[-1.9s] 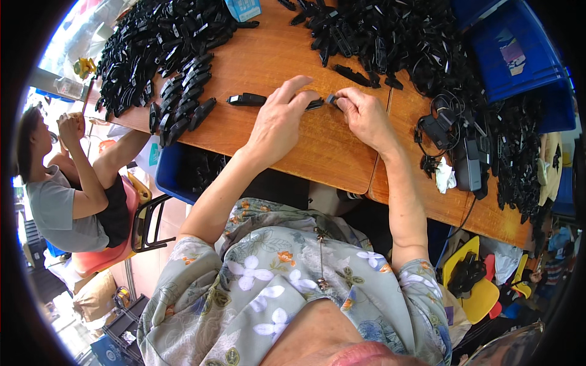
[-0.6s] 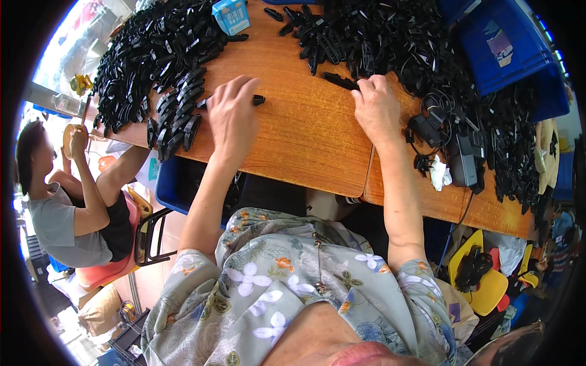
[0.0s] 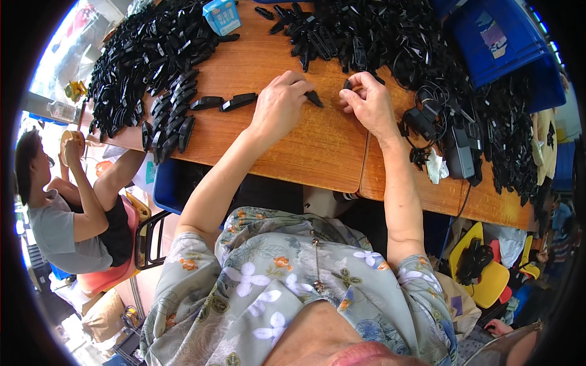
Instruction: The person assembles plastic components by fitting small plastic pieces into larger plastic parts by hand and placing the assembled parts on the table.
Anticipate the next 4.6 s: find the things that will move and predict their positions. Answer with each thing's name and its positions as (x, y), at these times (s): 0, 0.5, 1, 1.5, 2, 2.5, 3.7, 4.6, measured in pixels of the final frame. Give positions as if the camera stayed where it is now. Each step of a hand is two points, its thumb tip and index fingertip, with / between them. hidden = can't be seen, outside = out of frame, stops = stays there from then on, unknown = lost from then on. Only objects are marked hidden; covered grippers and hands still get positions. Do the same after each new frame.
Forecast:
black plastic housing: (312, 97) (292, 102) (304, 113) (300, 118) (303, 119) (300, 117) (219, 112) (219, 112)
black plastic housing: hidden hidden hidden hidden hidden hidden (310, 98) (294, 108)
small black plastic insert: (349, 85) (325, 97) (320, 104) (310, 114) (321, 119) hidden hidden hidden
small black plastic insert: hidden hidden hidden hidden hidden hidden (329, 90) (314, 105)
left hand: (304, 96)/(310, 84) (280, 110)/(279, 98) (289, 116)/(296, 105) (293, 121)/(300, 110) (290, 120)/(295, 105) (287, 121)/(295, 109) (290, 105)/(298, 97) (290, 111)/(292, 92)
right hand: (338, 95)/(341, 88) (321, 99)/(330, 94) (321, 111)/(322, 100) (317, 126)/(317, 117) (323, 127)/(331, 120) (313, 117)/(322, 113) (326, 96)/(331, 89) (317, 112)/(318, 105)

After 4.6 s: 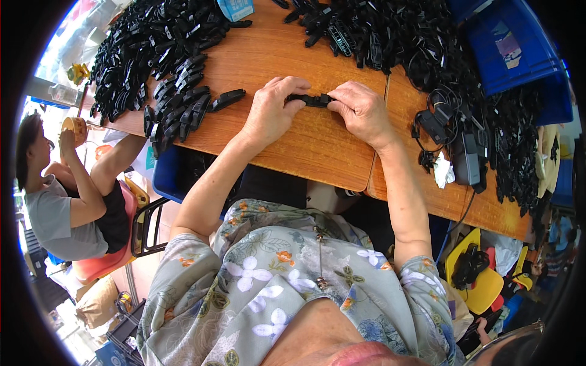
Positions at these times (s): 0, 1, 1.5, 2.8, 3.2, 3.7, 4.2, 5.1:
black plastic housing: (307, 100) (215, 102) stops
black plastic housing: hidden hidden (312, 67) (279, 90) (263, 88) (263, 88) (263, 88) (227, 80)
black plastic housing: hidden hidden hidden (293, 64) (295, 83) (299, 107) (300, 109) (278, 87)
small black plastic insert: hidden (358, 83) (331, 99) hidden hidden hidden hidden hidden
left hand: (301, 103)/(305, 83) (285, 47)/(294, 21) (298, 78)/(305, 54) (266, 87)/(282, 64) (322, 64)/(334, 52) (288, 104)/(282, 104) (288, 120)/(291, 103) (261, 94)/(267, 76)
right hand: (329, 106)/(331, 99) (357, 87)/(361, 75) (337, 104)/(339, 95) (392, 78)/(394, 55) (379, 77)/(378, 64) (327, 105)/(338, 102) (338, 109)/(338, 98) (322, 134)/(327, 114)

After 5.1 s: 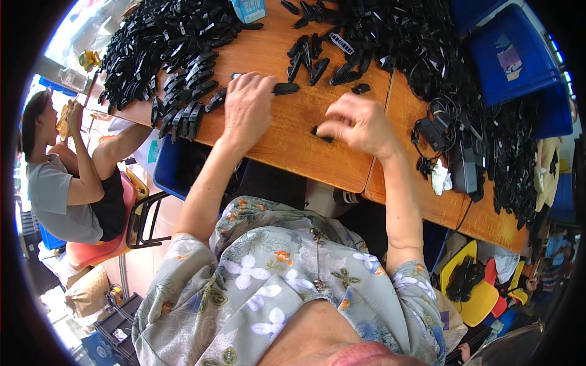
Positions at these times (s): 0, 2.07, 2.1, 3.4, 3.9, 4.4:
black plastic housing: (284, 88) (225, 93) stops
black plastic housing: (319, 71) (269, 88) (268, 88) (241, 86) stops
black plastic housing: hidden (315, 91) (315, 91) (305, 112) stops
left hand: (267, 94)/(274, 77) (271, 96)/(273, 81) (277, 93)/(277, 78) (300, 116)/(304, 98) stops
right hand: (324, 136)/(329, 116) (359, 97)/(357, 92) (360, 98)/(357, 93) (333, 119)/(330, 111) (314, 121)/(321, 116) (312, 121)/(325, 121)

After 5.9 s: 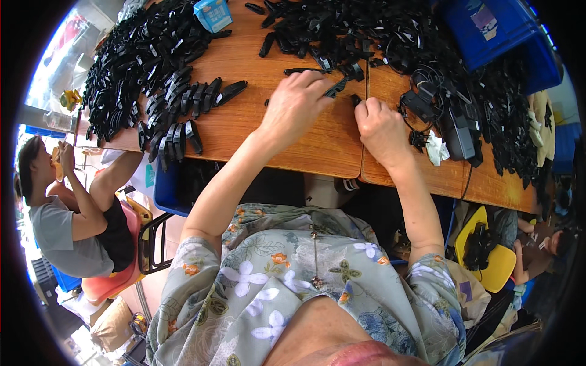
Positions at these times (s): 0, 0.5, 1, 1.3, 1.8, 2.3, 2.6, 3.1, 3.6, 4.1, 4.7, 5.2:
black plastic housing: (335, 89) (297, 82) (292, 105) (303, 102) (305, 107) (279, 81) (269, 83) stops
black plastic housing: hidden hidden hidden hidden hidden hidden (263, 113) (290, 105) (300, 127) (291, 113) (261, 98) (190, 134)
small black plastic insert: (356, 100) (346, 118) (312, 103) (316, 98) hidden hidden hidden hidden hidden hidden hidden hidden
small black plastic insert: hidden hidden hidden hidden hidden hidden (332, 96) (309, 109) (319, 107) (308, 107) hidden hidden
left hand: (323, 95)/(325, 83) (293, 100)/(293, 92) (281, 98)/(286, 81) (289, 104)/(296, 95) (295, 108)/(297, 98) (268, 85)/(263, 72) (245, 111)/(242, 96) (278, 113)/(275, 103) (285, 125)/(293, 111) (281, 118)/(277, 107) (247, 102)/(248, 94) (180, 143)/(178, 130)
right hand: (365, 112)/(365, 113) (358, 126)/(357, 115) (318, 109)/(322, 103) (315, 103)/(316, 93) (322, 114)/(331, 110) (353, 70)/(359, 63) (327, 82)/(334, 86) (318, 110)/(317, 98) (321, 116)/(320, 106) (313, 116)/(313, 105) (334, 82)/(339, 73) (341, 80)/(348, 76)

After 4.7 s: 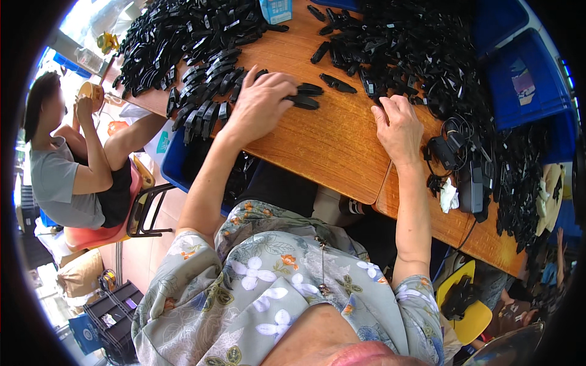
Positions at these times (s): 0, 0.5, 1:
black plastic housing: (302, 102) (222, 115) (220, 116)
left hand: (288, 102)/(291, 94) (210, 120)/(212, 107) (343, 100)/(348, 91)

